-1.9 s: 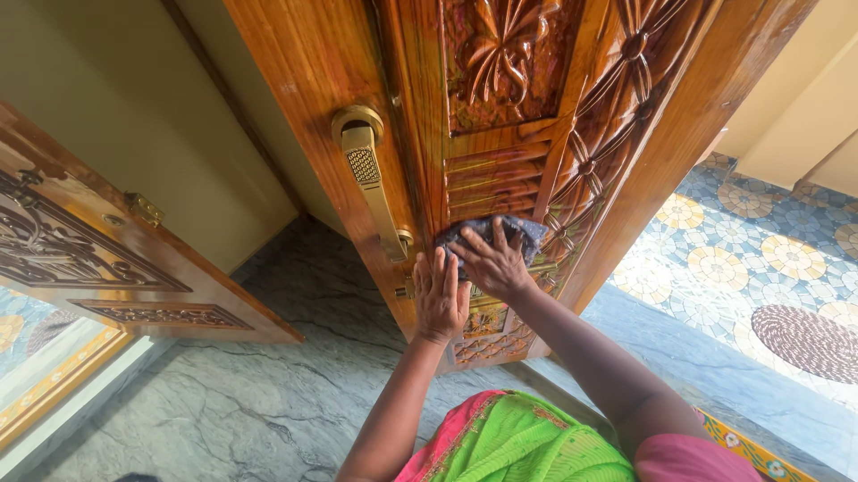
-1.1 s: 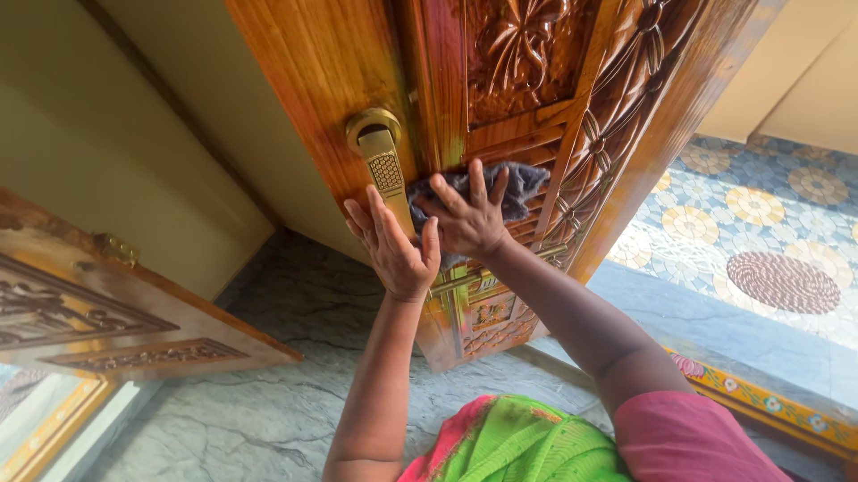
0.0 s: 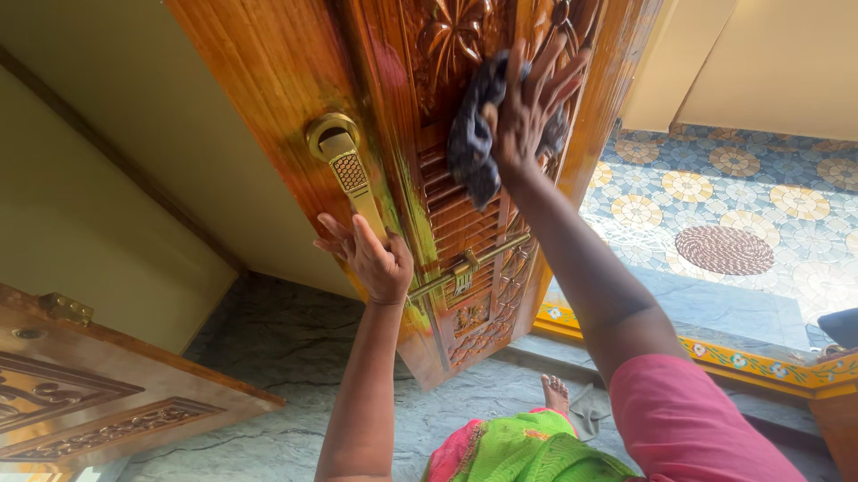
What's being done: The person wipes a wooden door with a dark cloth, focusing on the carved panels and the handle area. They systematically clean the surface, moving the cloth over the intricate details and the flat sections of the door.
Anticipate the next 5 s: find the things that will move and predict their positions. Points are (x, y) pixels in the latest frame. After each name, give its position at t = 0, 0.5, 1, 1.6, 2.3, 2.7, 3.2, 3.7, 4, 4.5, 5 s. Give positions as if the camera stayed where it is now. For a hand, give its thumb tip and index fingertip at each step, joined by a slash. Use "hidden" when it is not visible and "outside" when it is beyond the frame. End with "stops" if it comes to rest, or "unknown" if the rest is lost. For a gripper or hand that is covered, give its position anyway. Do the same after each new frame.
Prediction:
dark blue-grey patterned cloth: (499, 125) (490, 118) (472, 194) (496, 130) (508, 163) (510, 203) (539, 104) (556, 49) (542, 147) (532, 190) (477, 58)
left hand: (385, 231)/(353, 216) (388, 214)/(358, 205) (426, 210)/(407, 186) (472, 143)/(447, 105) (497, 183)/(471, 150) (506, 227)/(486, 203) (475, 225)/(462, 199) (474, 223)/(469, 202) (475, 218)/(470, 196) (470, 222)/(462, 198) (482, 227)/(473, 202)
right hand: (485, 109)/(522, 47) (451, 135)/(471, 63) (430, 223)/(430, 191) (446, 145)/(447, 96) (484, 177)/(481, 137) (492, 223)/(490, 196) (527, 105)/(572, 41) (556, 58)/outside (537, 159)/(549, 118) (520, 193)/(535, 162) (457, 34)/outside

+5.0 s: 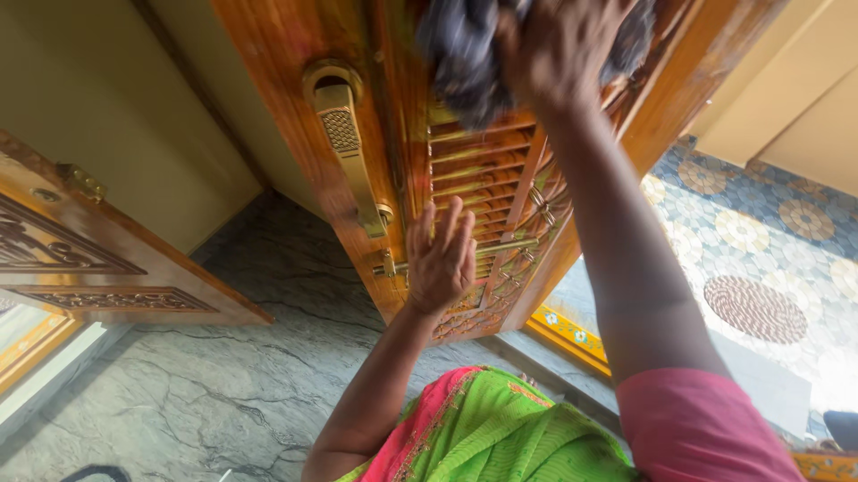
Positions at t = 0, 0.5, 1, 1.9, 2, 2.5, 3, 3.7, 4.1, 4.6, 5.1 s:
dark blue-grey patterned cloth: (516, 47) (453, 213) (443, 236) (445, 228) (443, 240) (434, 168) (439, 189) (442, 180) (452, 115) (454, 232) (463, 235)
left hand: (472, 236)/(468, 208) (465, 259)/(438, 231) (471, 264)/(441, 239) (465, 236)/(451, 213) (457, 250)/(446, 225) (476, 185)/(463, 151) (476, 195)/(460, 163) (483, 188)/(474, 160) (491, 135)/(470, 110) (468, 246)/(468, 231) (465, 253)/(469, 236)
right hand: (497, 12)/outside (426, 232)/(432, 201) (462, 271)/(454, 245) (511, 157)/(546, 116) (512, 155)/(547, 114) (511, 151)/(547, 110) (514, 154)/(549, 114) (516, 154)/(549, 113) (517, 154)/(553, 112) (518, 145)/(551, 107) (456, 290)/(451, 256)

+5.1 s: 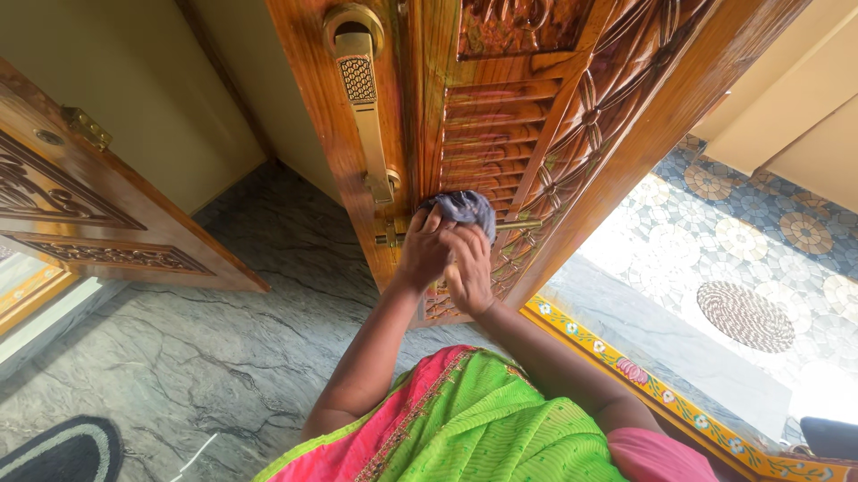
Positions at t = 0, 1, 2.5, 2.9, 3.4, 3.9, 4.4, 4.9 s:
dark blue-grey patterned cloth: (460, 217) (505, 204) (534, 128) (511, 205) (643, 48) (565, 210) (621, 67) (517, 181)
left hand: (460, 236)/(466, 219) (478, 202)/(481, 177) (458, 190)/(445, 156) (466, 193)/(454, 158) (456, 193)/(453, 166) (454, 195)/(452, 168) (452, 196)/(450, 171) (448, 212)/(444, 181)
right hand: (448, 270)/(446, 237) (470, 119)/(488, 89) (494, 133)/(498, 99) (474, 224)/(476, 203) (601, 40)/outside (532, 219)/(535, 202) (573, 83)/(609, 28) (473, 191)/(488, 166)

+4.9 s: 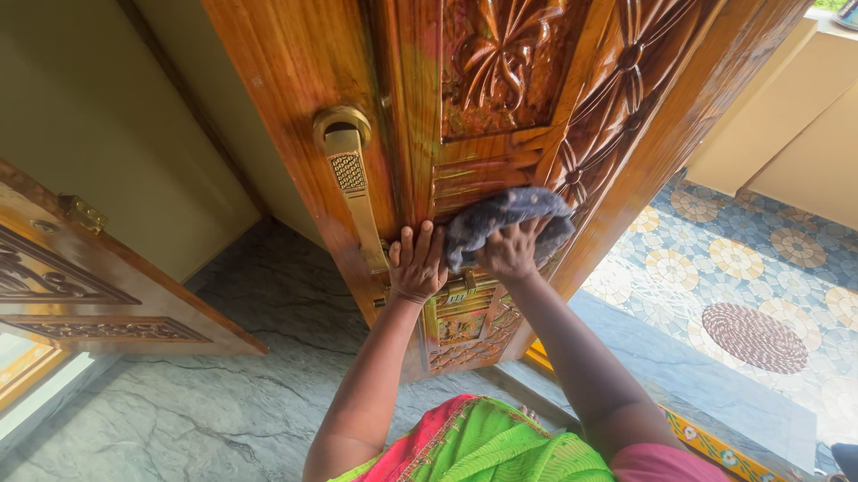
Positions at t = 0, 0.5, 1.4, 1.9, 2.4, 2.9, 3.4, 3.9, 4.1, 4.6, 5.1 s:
dark blue-grey patterned cloth: (509, 222) (482, 226) (452, 262) (451, 155) (450, 232) (468, 167) (448, 227) (451, 268) (448, 267) (442, 140) (446, 237)
left hand: (446, 256)/(440, 226) (428, 283)/(429, 262) (405, 297)/(391, 277) (420, 303)/(412, 283) (434, 297)/(426, 279) (441, 295)/(439, 277) (459, 293)/(452, 270) (472, 303)/(447, 272) (474, 288)/(452, 265) (493, 149)/(470, 116) (473, 248)/(461, 243)
right hand: (469, 234)/(481, 211) (442, 242)/(444, 220) (420, 288)/(412, 273) (397, 181)/(401, 121) (402, 270)/(403, 226) (416, 180)/(415, 149) (416, 248)/(422, 221) (445, 302)/(439, 271) (455, 321)/(451, 284) (497, 217)/(530, 186) (494, 243)/(522, 216)

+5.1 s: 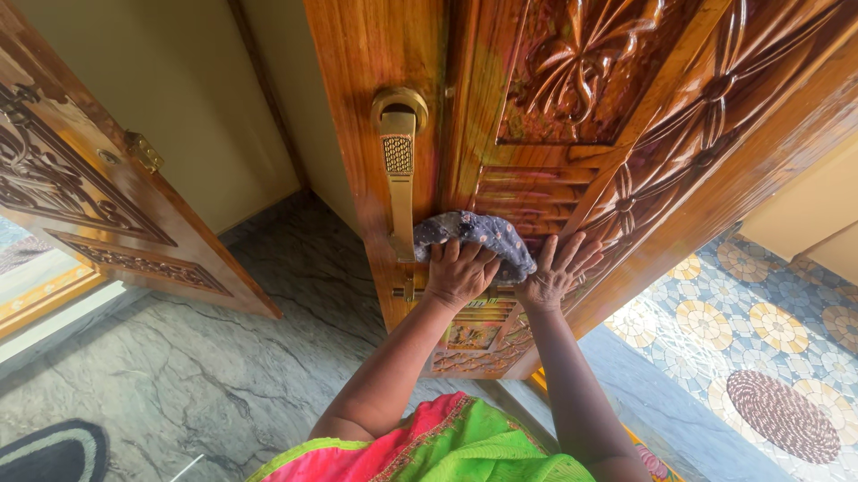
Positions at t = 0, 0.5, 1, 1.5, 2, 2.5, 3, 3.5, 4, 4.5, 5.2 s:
dark blue-grey patterned cloth: (475, 241) (473, 236) (478, 213) (454, 264) (481, 169) (484, 236) (478, 263) (482, 251) (531, 125) (508, 250) (644, 108)
left hand: (499, 257)/(489, 250) (507, 260)/(501, 253) (514, 224)/(496, 210) (477, 283)/(470, 278) (520, 189)/(504, 171) (513, 246)/(505, 240) (489, 289)/(492, 278) (464, 293)/(468, 281) (475, 234)/(476, 205) (478, 228)/(468, 193) (481, 233)/(470, 202)
right hand: (520, 257)/(555, 235) (523, 257)/(551, 234) (522, 258)/(551, 237) (518, 250)/(546, 228) (518, 257)/(547, 236) (516, 257)/(548, 236) (538, 267)/(551, 245) (465, 279)/(479, 246) (521, 117)/(556, 78) (480, 262)/(482, 242) (651, 115)/(685, 64)

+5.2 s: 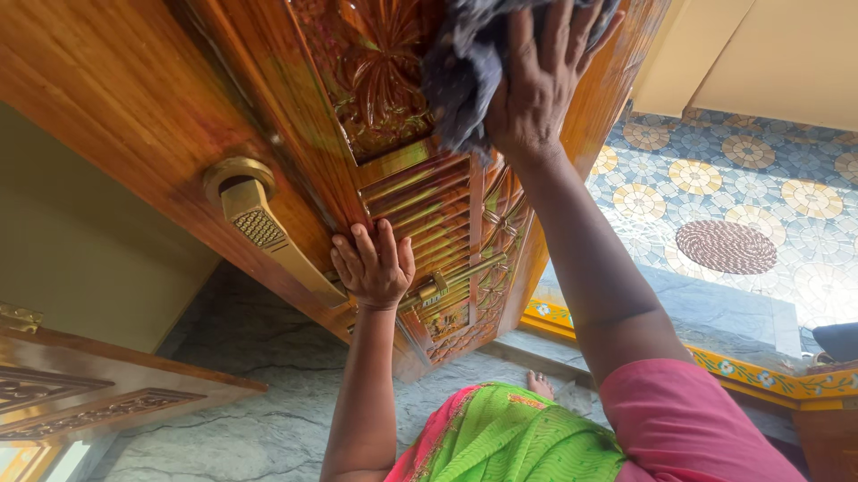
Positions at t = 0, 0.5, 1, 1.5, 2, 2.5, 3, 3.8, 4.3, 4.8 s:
dark blue-grey patterned cloth: (499, 60) (504, 222) (527, 121) (523, 135) (523, 226) (612, 35) (473, 199) (390, 127) (411, 268) (424, 267)
left hand: (406, 239)/(380, 215) (408, 235)/(383, 213) (405, 241)/(379, 219) (405, 241)/(381, 222) (402, 241)/(379, 224) (406, 241)/(382, 224) (396, 253)/(384, 227) (396, 310)/(387, 287) (446, 303)/(404, 281) (455, 278)/(429, 263)
right hand: (509, 64)/(517, 2) (492, 234)/(484, 220) (506, 133)/(525, 82) (499, 158)/(512, 117) (501, 232)/(520, 199) (562, 61)/(601, 1) (462, 216)/(456, 187) (375, 166)/(364, 115) (413, 289)/(403, 271) (463, 283)/(468, 241)

